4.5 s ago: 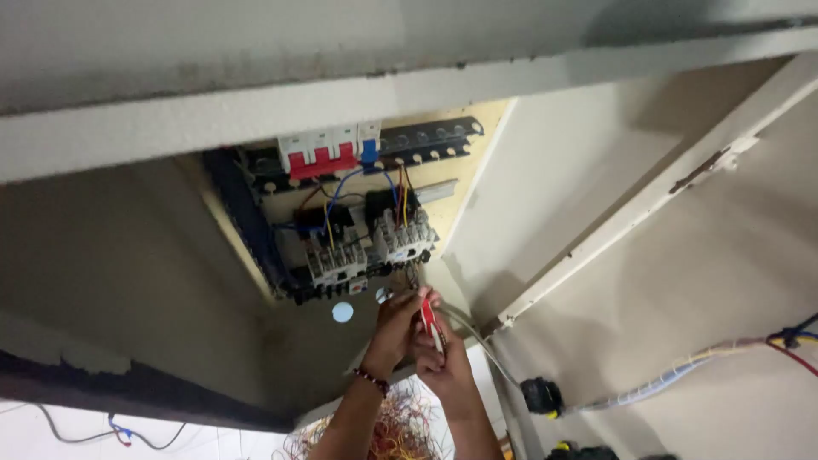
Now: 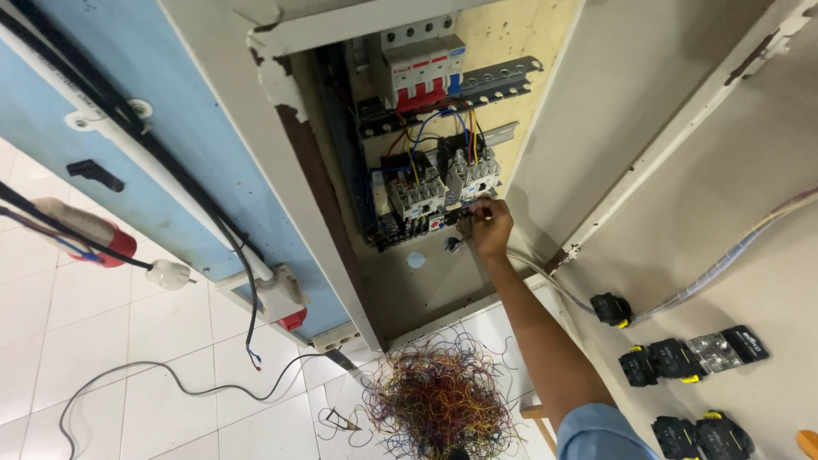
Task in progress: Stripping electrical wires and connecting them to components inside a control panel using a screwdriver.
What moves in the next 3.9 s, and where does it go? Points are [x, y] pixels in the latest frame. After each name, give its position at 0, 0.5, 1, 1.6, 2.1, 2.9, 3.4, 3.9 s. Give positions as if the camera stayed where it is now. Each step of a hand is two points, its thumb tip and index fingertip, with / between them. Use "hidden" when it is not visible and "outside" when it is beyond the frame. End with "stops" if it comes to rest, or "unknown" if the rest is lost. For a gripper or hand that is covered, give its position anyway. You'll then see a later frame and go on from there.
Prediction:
right hand: [475, 203]/[477, 202] [482, 205]/[483, 203] [499, 352]/[486, 356] outside outside outside outside outside

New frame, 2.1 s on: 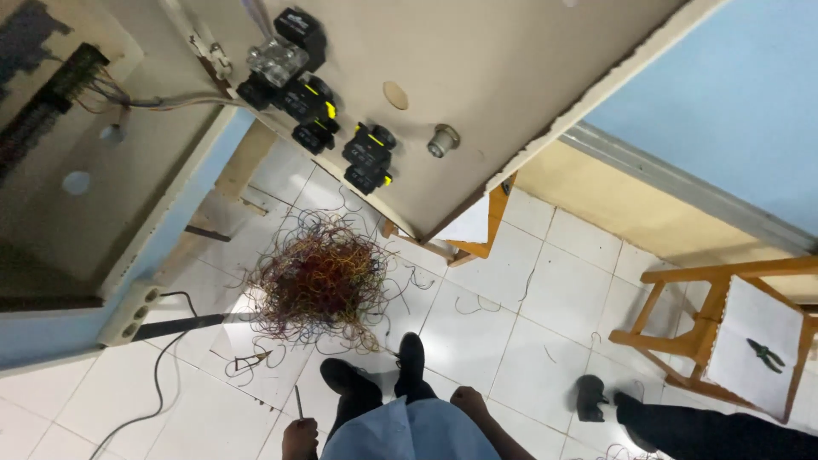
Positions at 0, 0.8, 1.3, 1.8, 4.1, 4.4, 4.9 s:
screwdriver with red and white stars-and-stripes handle: [300, 413] [339, 412] [345, 421] hidden hidden hidden [254, 392]
thin red wire: hidden hidden hidden hidden [389, 368] [346, 354] [363, 389]
left hand: [315, 418]/[320, 425] [349, 416]/[352, 418] [366, 410]/[360, 438] [350, 442]/[348, 444] unknown
right hand: [453, 399]/[451, 403] [480, 397]/[483, 399] [476, 394]/[477, 394] [479, 396]/[487, 395] [405, 360]/[401, 368] [368, 353]/[363, 362] [443, 386]/[441, 389]

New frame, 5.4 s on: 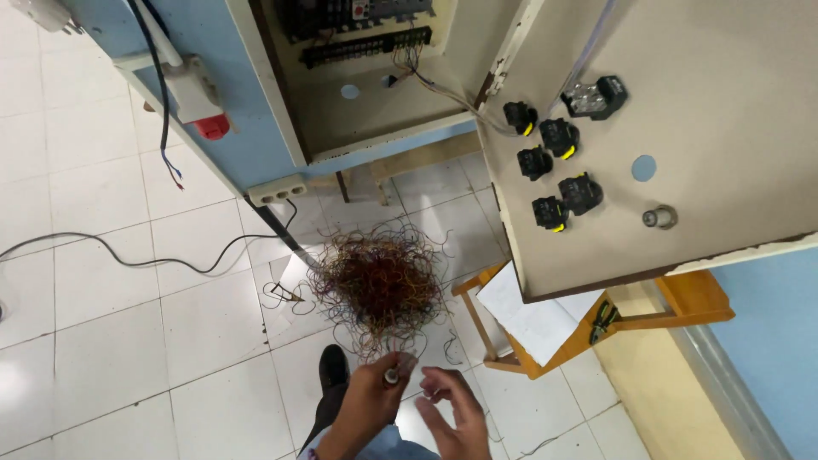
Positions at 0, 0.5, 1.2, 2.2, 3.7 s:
screwdriver with red and white stars-and-stripes handle: [392, 376] [418, 336] [407, 260] [419, 244] [431, 229]
thin red wire: [419, 387] [411, 318] [398, 217] [397, 205] [399, 215]
left hand: [409, 370]/[414, 365] [416, 317]/[421, 320] [382, 223]/[405, 217] [370, 221]/[391, 217] [391, 223]/[393, 222]
right hand: [421, 397]/[421, 375] [424, 311]/[407, 327] [409, 207]/[405, 206] [418, 201]/[409, 198] [403, 216]/[400, 222]

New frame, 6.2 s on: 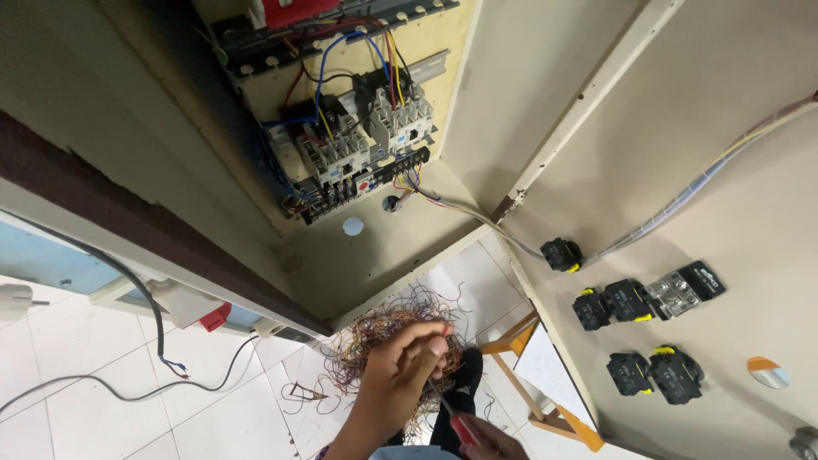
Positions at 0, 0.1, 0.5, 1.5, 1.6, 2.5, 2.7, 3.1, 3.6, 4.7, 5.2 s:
screwdriver with red and white stars-and-stripes handle: hidden [466, 417] [517, 395] [521, 420] [517, 431] [526, 431] [527, 437] [516, 456] [520, 412] [487, 106] [466, 74]
thin red wire: [446, 335] [445, 333] [459, 355] [478, 404] [477, 415] [477, 427] [481, 431] [476, 445] [449, 377] [408, 205] [394, 190]
left hand: [441, 347]/[453, 336] [443, 342]/[451, 328] [450, 363]/[455, 352] [469, 411]/[477, 409] [469, 419]/[475, 417] [473, 433]/[467, 425] [476, 437]/[475, 435] [472, 442]/[472, 455] [451, 389]/[451, 380] [367, 100]/[370, 82] [352, 71]/[355, 57]

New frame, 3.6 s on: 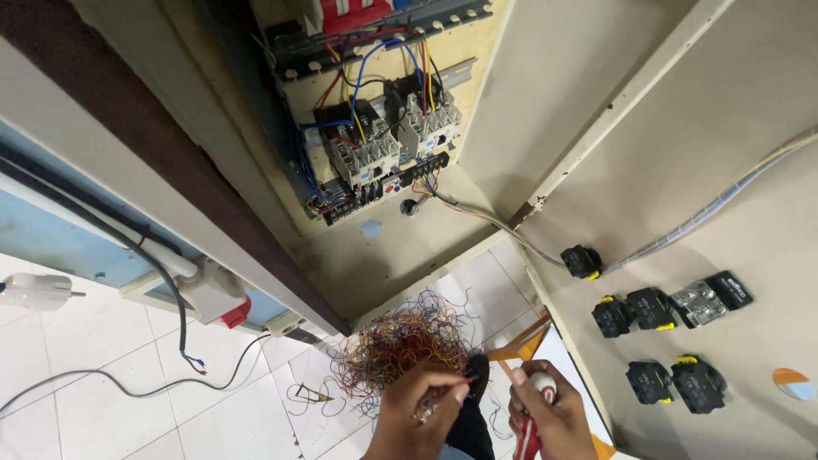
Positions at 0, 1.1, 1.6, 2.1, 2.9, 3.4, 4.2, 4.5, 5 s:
screwdriver with red and white stars-and-stripes handle: [533, 419] [522, 116] [502, 85] [498, 71] [497, 85] [490, 73] [478, 76] [486, 77] [487, 73]
thin red wire: [465, 381] [430, 210] [417, 195] [421, 186] [460, 148] [449, 126] [469, 100] [483, 119] [457, 161]
left hand: [468, 393]/[467, 384] [396, 107]/[399, 89] [382, 78]/[384, 64] [379, 65]/[375, 44] [388, 51]/[374, 21] [386, 50]/[369, 16] [398, 51]/[372, 7] [398, 55]/[372, 17] [413, 79]/[387, 48]
right hand: [509, 380]/[515, 385] [525, 153]/[594, 123] [505, 111]/[562, 81] [503, 104]/[566, 57] [509, 104]/[536, 97] [501, 94]/[531, 76] [494, 107]/[524, 88] [485, 111]/[529, 92] [499, 104]/[539, 100]

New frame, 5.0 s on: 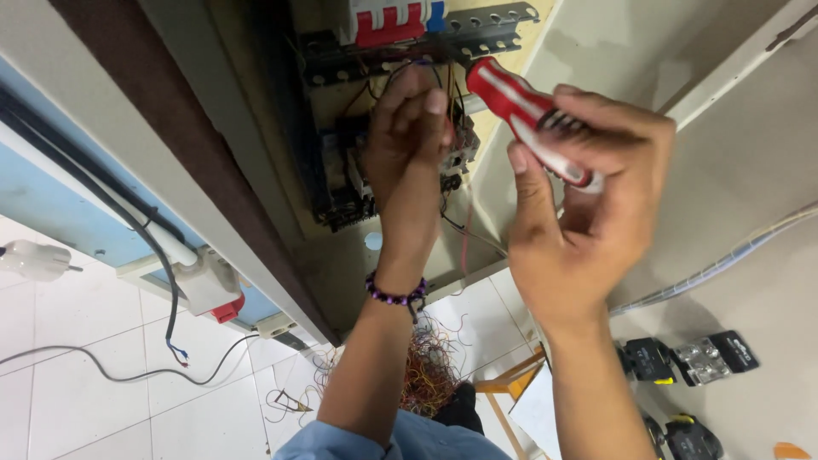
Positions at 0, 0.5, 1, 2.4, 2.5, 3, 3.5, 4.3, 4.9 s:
screwdriver with red and white stars-and-stripes handle: [511, 102] [502, 102] [492, 101] [494, 102] [493, 102] [498, 106] [503, 118] [491, 125] [502, 118]
thin red wire: [469, 185] [443, 192] [469, 162] [457, 108] [457, 108] hidden hidden hidden hidden
left hand: [436, 100]/[414, 67] [403, 73]/[406, 46] [407, 54]/[421, 42] [395, 74]/[406, 43] [395, 76]/[405, 41] [399, 58]/[408, 34] [401, 52]/[404, 30] [401, 45]/[414, 50] [402, 42]/[413, 47]
right hand: [519, 134]/[561, 135] [532, 118]/[546, 125] [522, 115]/[533, 118] [524, 118]/[536, 123] [523, 118]/[535, 124] [517, 143]/[538, 133] [521, 165]/[574, 132] [509, 174]/[558, 144] [522, 167]/[569, 139]

